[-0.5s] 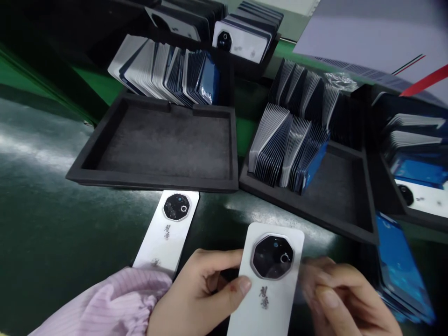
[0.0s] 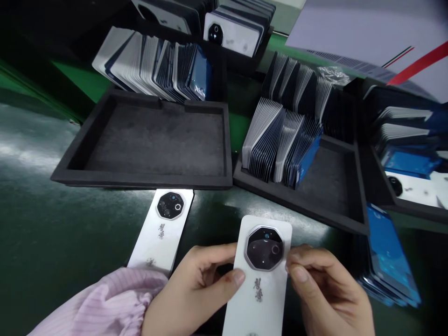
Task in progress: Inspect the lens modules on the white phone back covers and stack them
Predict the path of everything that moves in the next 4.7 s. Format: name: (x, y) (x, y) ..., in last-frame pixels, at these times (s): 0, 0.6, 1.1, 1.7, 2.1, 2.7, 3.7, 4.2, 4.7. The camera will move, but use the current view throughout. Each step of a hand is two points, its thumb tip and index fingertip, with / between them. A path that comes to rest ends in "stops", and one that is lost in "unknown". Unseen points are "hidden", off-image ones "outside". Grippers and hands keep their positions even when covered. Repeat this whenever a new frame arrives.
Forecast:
white phone back cover: (258, 287) (258, 285) (257, 283) (257, 282) (257, 282) (248, 251) (241, 208) stops
white phone back cover: (162, 231) (162, 231) (162, 231) (162, 231) (162, 231) hidden (213, 269) (218, 290) (227, 289)
left hand: (259, 272)/(269, 241) (255, 268)/(266, 238) (257, 267)/(268, 240) (255, 273)/(269, 261) (252, 268)/(268, 259) unknown
right hand: (288, 258)/(290, 264) (284, 257)/(288, 262) (283, 257)/(284, 261) (280, 255)/(283, 258) (274, 253)/(274, 257) (259, 232)/(265, 234) (238, 258)/(227, 261) unknown

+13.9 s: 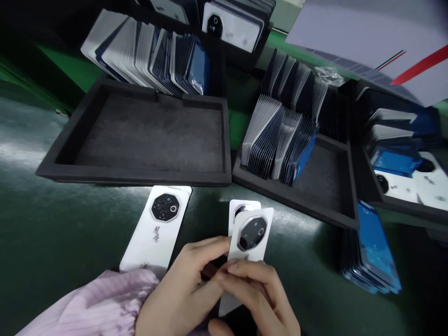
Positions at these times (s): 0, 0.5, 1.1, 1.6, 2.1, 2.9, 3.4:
white phone back cover: (244, 257) (244, 264) (249, 280) (252, 284) (252, 285) (250, 254) (254, 256)
white phone back cover: (156, 233) (156, 233) (156, 233) (156, 233) (156, 233) (158, 237) (141, 256)
left hand: (233, 271)/(246, 283) (240, 256)/(254, 256) (246, 266)/(264, 269) (253, 282)/(266, 273) (250, 280)/(267, 269) (188, 222)/(152, 187) (171, 226)/(137, 201)

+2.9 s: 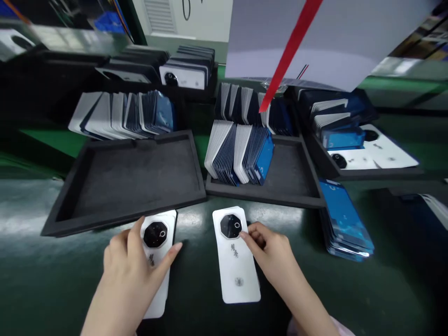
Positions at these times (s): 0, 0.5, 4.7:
white phone back cover: (152, 261) (138, 281) (296, 291)
left hand: (177, 241)/(142, 219) (161, 247)/(130, 235) (294, 268)/(309, 276)
right hand: (242, 232)/(246, 241) (260, 237)/(260, 226) (301, 271)/(298, 255)

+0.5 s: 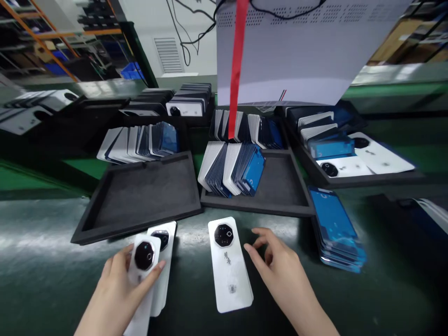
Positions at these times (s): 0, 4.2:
white phone back cover: (139, 285) (273, 291)
left hand: (160, 254)/(136, 245) (268, 267)/(281, 275)
right hand: (248, 245)/(249, 234) (280, 273)/(279, 260)

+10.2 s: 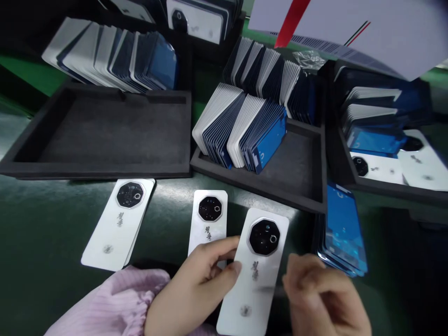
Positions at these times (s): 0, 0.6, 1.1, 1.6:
white phone back cover: (254, 273) (255, 281) (253, 280) (207, 240)
left hand: (244, 263)/(263, 247) (250, 270)/(269, 258) (247, 273)/(268, 262) (201, 235)/(206, 212)

